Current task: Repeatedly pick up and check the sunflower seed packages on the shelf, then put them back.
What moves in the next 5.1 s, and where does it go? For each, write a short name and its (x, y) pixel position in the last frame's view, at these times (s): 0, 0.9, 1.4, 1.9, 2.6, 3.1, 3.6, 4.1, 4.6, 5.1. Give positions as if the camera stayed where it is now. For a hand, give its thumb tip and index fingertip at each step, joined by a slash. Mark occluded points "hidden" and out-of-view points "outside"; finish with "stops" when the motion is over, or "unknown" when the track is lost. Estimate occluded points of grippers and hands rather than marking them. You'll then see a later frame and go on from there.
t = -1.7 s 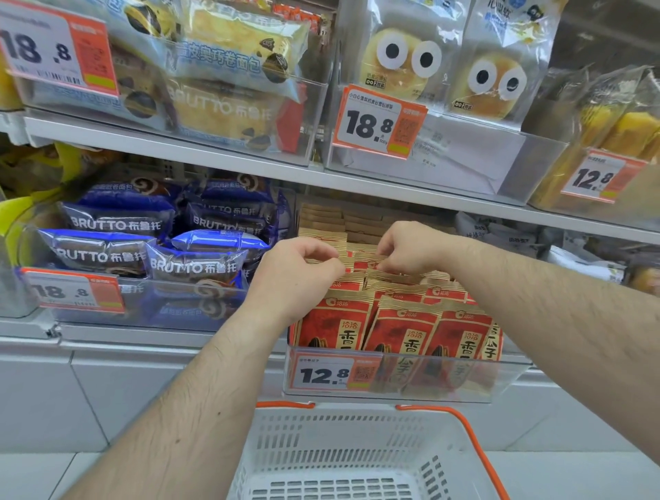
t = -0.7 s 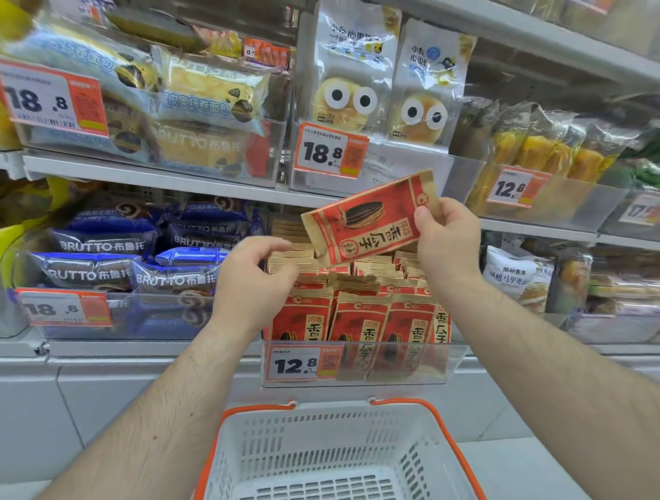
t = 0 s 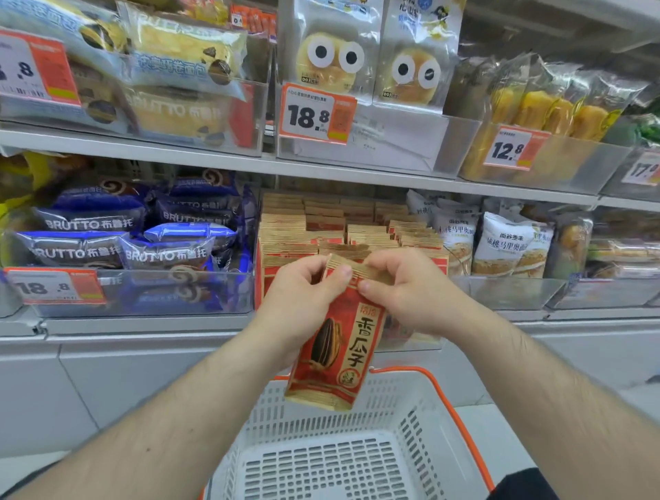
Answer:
red and tan sunflower seed packet: (338, 335) (397, 404) (392, 395) (391, 374) (395, 347) (389, 368) (388, 397) (395, 412) (397, 405) (399, 408)
left hand: (346, 268)/(357, 274) (380, 338)/(389, 339) (383, 351)/(383, 360) (375, 329)/(382, 336) (384, 346)/(392, 338) (415, 369)/(394, 346) (410, 377)/(404, 367) (403, 364)/(415, 387) (385, 360)/(394, 390) (389, 364)/(394, 392)
right hand: (354, 280)/(361, 292) (414, 328)/(402, 342) (417, 327)/(407, 342) (407, 337)/(399, 362) (411, 392)/(394, 356) (380, 430)/(384, 376) (402, 351)/(403, 377) (404, 348)/(406, 374) (408, 442)/(431, 459) (412, 442)/(422, 465)

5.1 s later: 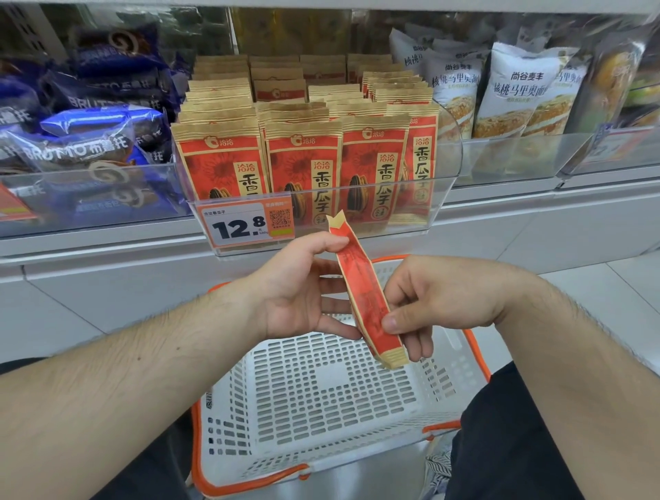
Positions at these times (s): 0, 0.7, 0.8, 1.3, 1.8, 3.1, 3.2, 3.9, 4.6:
red and tan sunflower seed packet: (366, 291) (351, 287) (350, 284) (357, 278) (362, 253) (349, 294) (353, 294) (352, 274) (354, 270)
left hand: (354, 246)/(364, 276) (338, 279)/(376, 252) (343, 262)/(371, 243) (335, 213)/(355, 218) (346, 232)/(361, 230) (367, 278)/(374, 255) (366, 272)/(377, 259) (362, 251)/(363, 254) (352, 247)/(357, 248)
right hand: (379, 323)/(388, 343) (369, 227)/(367, 242) (373, 224)/(372, 248) (383, 220)/(378, 244) (373, 277)/(367, 255) (361, 246)/(361, 264) (363, 245)/(365, 264) (358, 276)/(382, 290) (372, 326)/(381, 329)

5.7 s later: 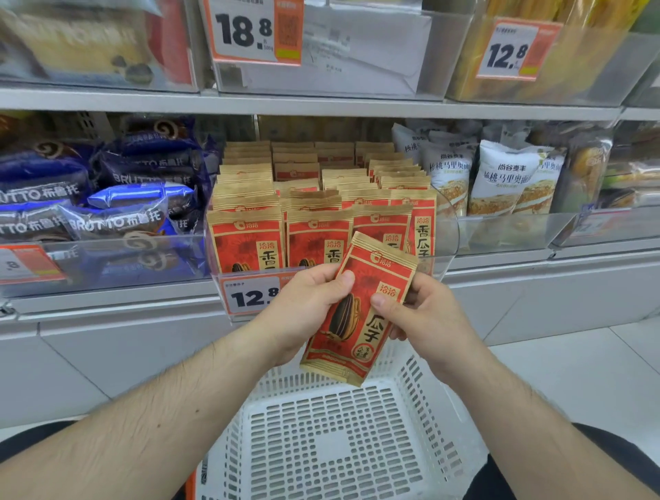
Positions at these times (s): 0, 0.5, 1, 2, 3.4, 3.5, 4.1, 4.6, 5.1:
red and tan sunflower seed packet: (360, 309) (343, 228) (346, 88) (301, 172) (290, 182) (291, 185) (294, 185) (299, 191) (299, 191)
left hand: (353, 273)/(373, 280) (336, 163)/(353, 166) (297, 178)/(304, 158) (313, 214)/(323, 196) (312, 214)/(323, 201) (314, 214)/(324, 199) (313, 215)/(322, 191) (305, 211)/(319, 188) (303, 216)/(302, 210)
right hand: (369, 297)/(374, 284) (359, 213)/(365, 205) (354, 91)/(361, 75) (306, 174)/(308, 152) (297, 193)/(306, 181) (301, 196)/(305, 191) (292, 191)/(311, 184) (315, 187)/(304, 187) (318, 206)/(316, 209)

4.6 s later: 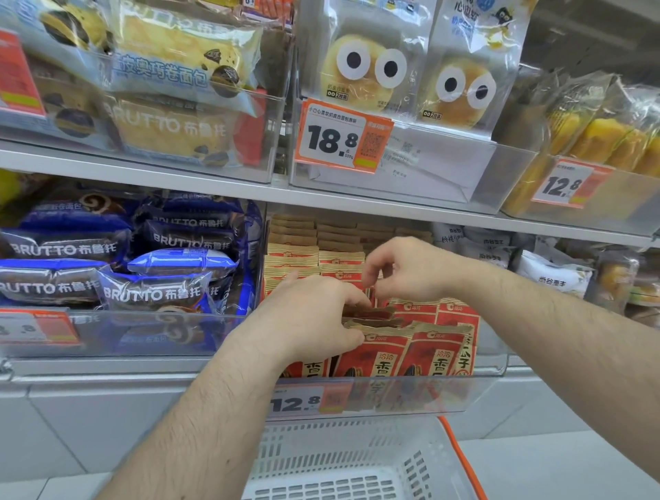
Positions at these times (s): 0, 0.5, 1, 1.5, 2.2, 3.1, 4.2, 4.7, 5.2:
red and tan sunflower seed packet: hidden (370, 311) (384, 252) (435, 285) (421, 499) outside outside outside (398, 488)
left hand: (367, 324)/(379, 295) (364, 329)/(359, 317) (364, 336)/(363, 315) (384, 280)/(373, 280) (418, 417)/(429, 406) (390, 451)/(386, 441) (368, 444)/(374, 441) (373, 437)/(376, 440) (386, 457)/(390, 454)
right hand: (371, 289)/(361, 288) (369, 306)/(364, 305) (419, 218)/(418, 236) (490, 239)/(476, 248) (453, 404)/(456, 434) (422, 427)/(429, 467) (409, 436)/(413, 470) (408, 453)/(406, 481) outside

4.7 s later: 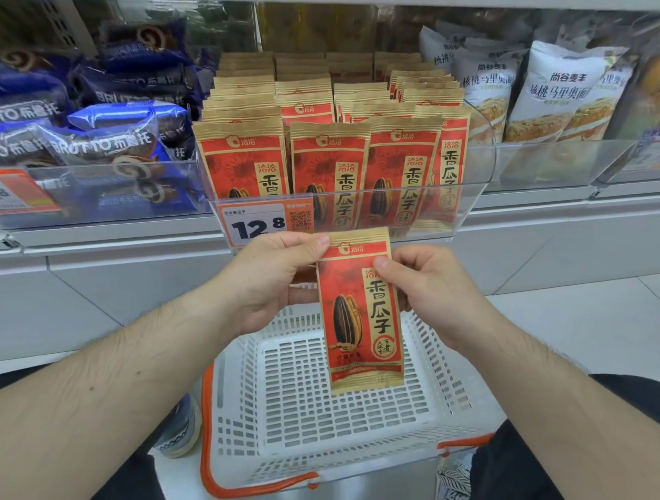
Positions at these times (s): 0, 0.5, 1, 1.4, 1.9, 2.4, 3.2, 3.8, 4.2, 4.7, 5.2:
red and tan sunflower seed packet: (360, 311) (365, 287) (366, 296) (351, 306) (351, 337) (357, 341) (361, 321) (352, 323) (362, 337) (364, 336) (365, 312)
left hand: (333, 241)/(342, 250) (348, 258)/(361, 265) (352, 279)/(366, 281) (373, 303)/(364, 283) (362, 291)/(371, 297) (363, 283)/(378, 315) (346, 269)/(349, 298) (340, 292)/(352, 285) (340, 262)/(369, 289) (352, 272)/(372, 292) (344, 267)/(365, 286)
right hand: (375, 259)/(375, 284) (384, 306)/(383, 302) (398, 355)/(377, 300) (349, 360)/(352, 309) (362, 273)/(362, 302) (363, 268)/(360, 297) (381, 354)/(404, 371) (351, 340)/(370, 349) (377, 261)/(378, 291) (382, 256)/(383, 284) (380, 305)/(376, 308)

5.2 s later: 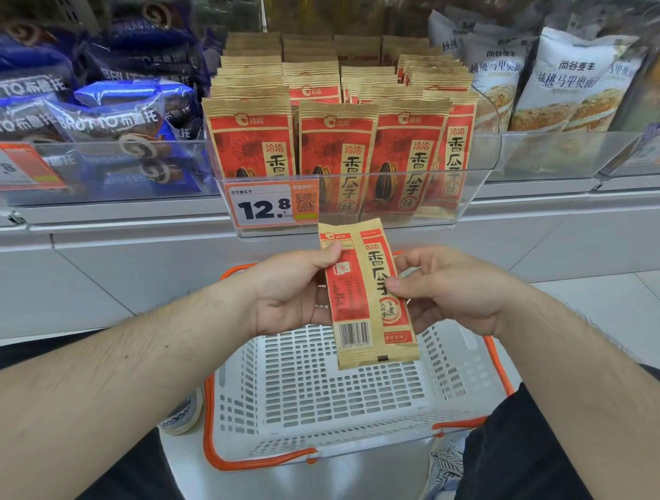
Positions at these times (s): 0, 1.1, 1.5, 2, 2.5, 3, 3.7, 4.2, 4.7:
red and tan sunflower seed packet: (367, 294) (342, 298) (350, 315) (356, 319) (348, 292) (350, 293) (349, 282) (354, 268) (369, 216)
left hand: (347, 249)/(367, 268) (362, 280)/(363, 278) (367, 295)/(373, 285) (366, 278)/(370, 300) (341, 249)/(345, 265) (338, 248)/(341, 268) (329, 217)/(363, 237) (331, 213)/(354, 217) (360, 139)/(386, 145)
right hand: (382, 287)/(378, 290) (335, 336)/(346, 290) (368, 262)/(362, 286) (364, 256)/(363, 279) (357, 318)/(387, 335) (371, 319)/(380, 338) (353, 279)/(355, 285) (370, 251)/(370, 250) (392, 181)/(386, 185)

